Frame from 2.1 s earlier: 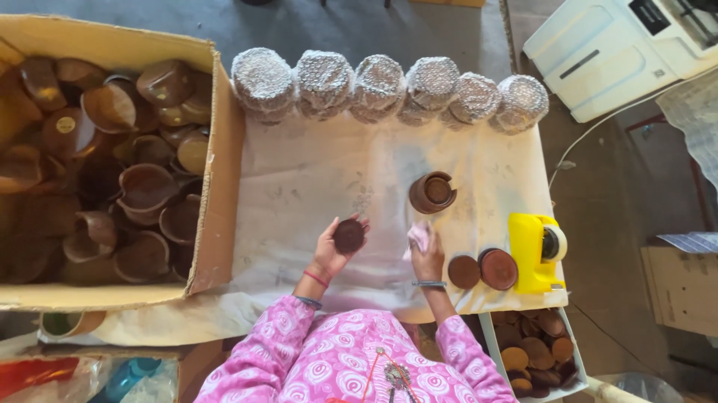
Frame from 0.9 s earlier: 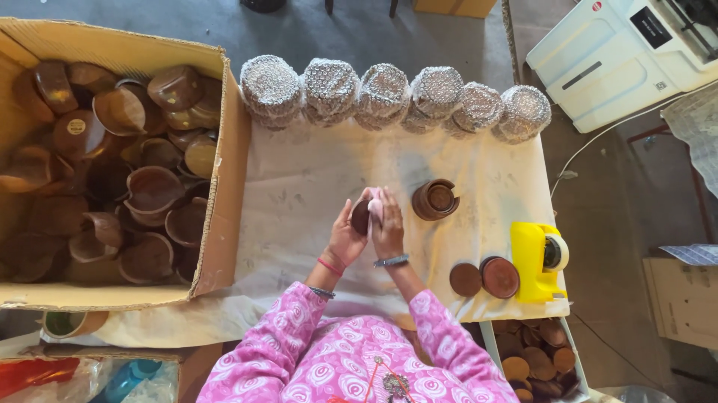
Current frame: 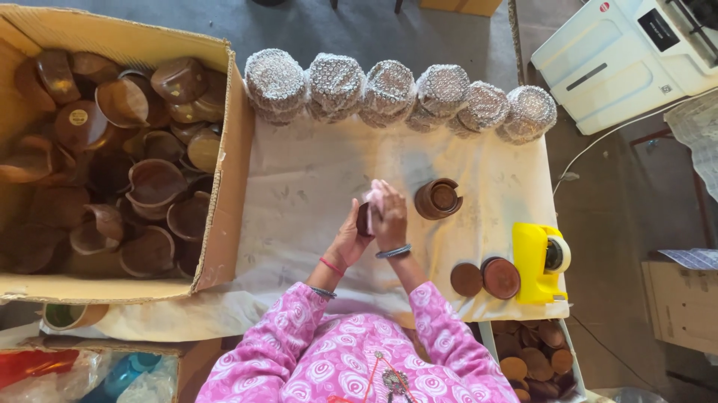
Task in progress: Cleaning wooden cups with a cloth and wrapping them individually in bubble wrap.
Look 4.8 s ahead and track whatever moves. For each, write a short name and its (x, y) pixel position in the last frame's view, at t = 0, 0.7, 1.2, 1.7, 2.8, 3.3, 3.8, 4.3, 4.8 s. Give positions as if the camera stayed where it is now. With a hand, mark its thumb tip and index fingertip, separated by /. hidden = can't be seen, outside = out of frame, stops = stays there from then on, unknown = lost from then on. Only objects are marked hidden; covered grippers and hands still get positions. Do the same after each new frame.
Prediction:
pink cloth: (375, 199) (383, 210) (361, 221) (362, 215) (368, 209) (358, 214) (356, 208) (403, 190) (373, 218)
left hand: (353, 201)/(376, 200) (345, 190)/(377, 188) (340, 194)/(369, 185) (341, 194)/(375, 189) (347, 189)/(381, 187) (346, 192)/(374, 186) (345, 190)/(376, 184) (340, 190)/(373, 184) (350, 192)/(374, 184)
right hand: (372, 199)/(378, 181) (377, 217)/(392, 195) (364, 223)/(366, 205) (360, 218)/(366, 200) (369, 219)/(382, 193) (353, 225)/(357, 207) (350, 218)/(356, 203) (414, 179)/(410, 181) (365, 230)/(373, 211)

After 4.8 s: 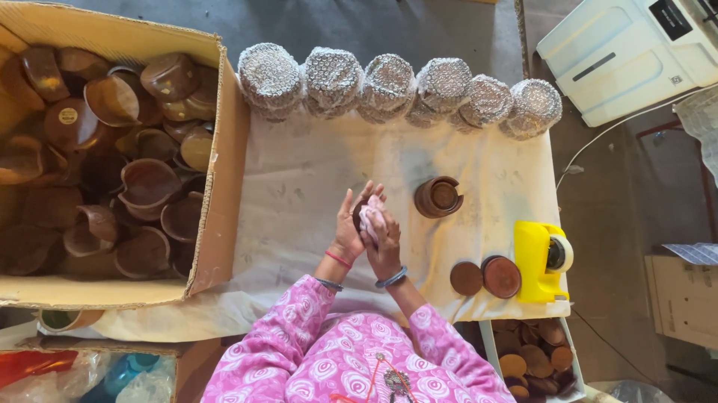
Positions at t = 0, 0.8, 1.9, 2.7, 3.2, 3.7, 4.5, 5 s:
dark round wooden coaster: (361, 215) (360, 215) (358, 203) (362, 215) (365, 218) (373, 219) (433, 203) (432, 200)
pink cloth: (371, 218) (372, 200) (356, 215) (374, 195) (379, 189) (405, 234) (404, 246) (404, 246)
left hand: (349, 191)/(374, 183) (349, 189)/(375, 181) (335, 187)/(363, 173) (348, 188)/(380, 184) (356, 194)/(378, 185) (351, 195)/(380, 187) (376, 228)/(386, 215) (347, 247)/(359, 244)
right hand: (363, 230)/(371, 211) (366, 214)/(366, 201) (353, 225)/(352, 210) (368, 205)/(374, 188) (374, 199)/(378, 184) (399, 245)/(409, 229) (449, 209)/(444, 210) (452, 196)/(452, 195)

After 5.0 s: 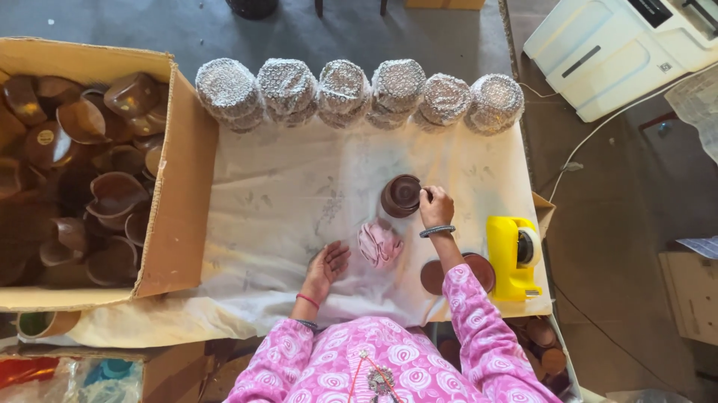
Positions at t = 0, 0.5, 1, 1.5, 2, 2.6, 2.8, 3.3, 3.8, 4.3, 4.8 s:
right hand: (422, 188)/(423, 188) (465, 258)/(465, 256) (495, 306)/(497, 302) (498, 355)/(500, 354) (497, 368)/(500, 367) (470, 314)/(479, 315) (492, 325)/(504, 323) (491, 328)/(492, 327) (508, 344)/(517, 346) (502, 361)/(513, 364) (503, 361)/(510, 361)

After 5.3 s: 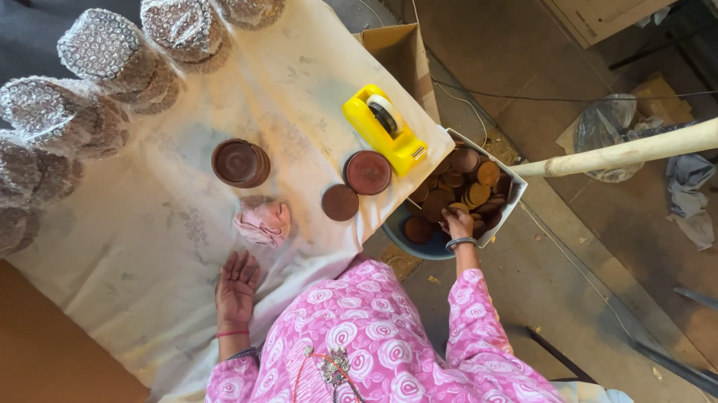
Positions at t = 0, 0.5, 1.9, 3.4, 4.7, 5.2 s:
dark round wooden coaster: hidden hidden (443, 187) (220, 263) (219, 259) (217, 239)
pink cloth: (263, 222) (263, 222) (263, 222) (269, 207) (225, 219) (267, 210)
left hand: (220, 267)/(235, 253) (219, 270)/(234, 256) (218, 265)/(233, 251) (163, 274)/(183, 237) (179, 251)/(203, 217) (188, 241)/(193, 222)
right hand: (442, 208)/(443, 209) (456, 205)/(461, 200) (439, 197)/(439, 192) (258, 245)/(231, 228) (201, 266)/(171, 254) (232, 234)/(227, 225)

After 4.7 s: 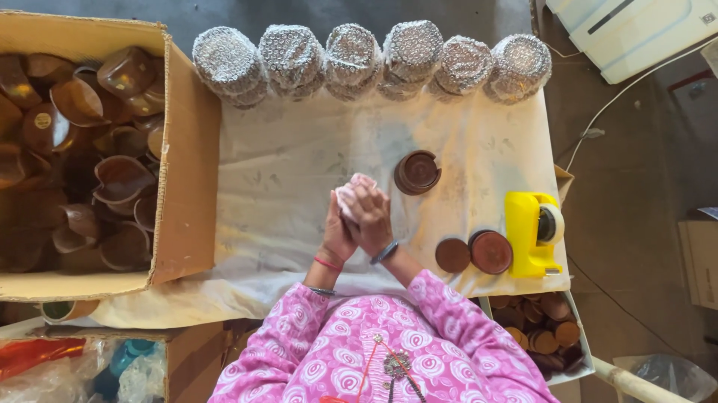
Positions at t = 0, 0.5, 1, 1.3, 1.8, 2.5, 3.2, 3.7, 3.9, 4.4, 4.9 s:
dark round wooden coaster: (349, 221) (360, 205) (376, 195) (352, 213) (351, 214) (351, 216) (363, 214) (397, 205) (429, 177) (425, 166) (425, 168)
pink cloth: (355, 195) (374, 211) (390, 208) (373, 205) (349, 216) (362, 191) (376, 246) stops
left hand: (332, 193)/(363, 183) (340, 191)/(351, 181) (366, 207)/(370, 209) (328, 189)/(360, 180) (328, 200)/(361, 187) (330, 200)/(346, 191) (333, 199)/(355, 188) (346, 204)/(366, 198) (341, 216)/(356, 212) (339, 218)/(352, 214) (338, 219)/(351, 216)
right hand: (346, 216)/(341, 192) (368, 211)/(367, 201) (385, 206)/(386, 197) (364, 213)/(359, 204) (348, 230)/(338, 209) (355, 196)/(358, 186) (386, 218)/(383, 214) (410, 211)/(408, 210) (442, 181)/(441, 180) (435, 165)/(435, 164) (442, 165)/(443, 161)

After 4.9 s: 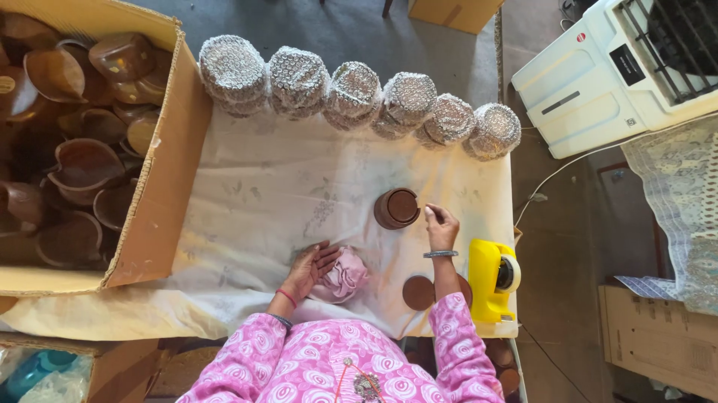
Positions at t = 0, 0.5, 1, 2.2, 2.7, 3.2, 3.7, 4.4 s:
dark round wooden coaster: (402, 206) (402, 206) (402, 206) (355, 214) (349, 202) stops
pink cloth: (342, 274) (342, 274) (342, 274) (342, 274) (327, 274) (338, 264) (343, 261) (349, 251)
notched wooden coaster holder cup: (396, 209) (396, 209) (396, 209) (353, 218) (346, 205) stops
piece of bubble wrap: hidden hidden hidden outside outside (51, 395) (60, 391) outside
left hand: (316, 245)/(328, 243) (318, 244)/(330, 242) (369, 240)/(362, 216) (328, 211)/(332, 205) (240, 286)/(249, 279) (20, 397)/outside (45, 382)/(32, 383) outside
right hand: (426, 208)/(426, 205) (413, 212)/(422, 201) (420, 241)/(430, 217) (348, 239)/(379, 210) (332, 288)/(331, 263) (334, 265)/(350, 245) (335, 265)/(351, 245) (332, 255)/(348, 241)

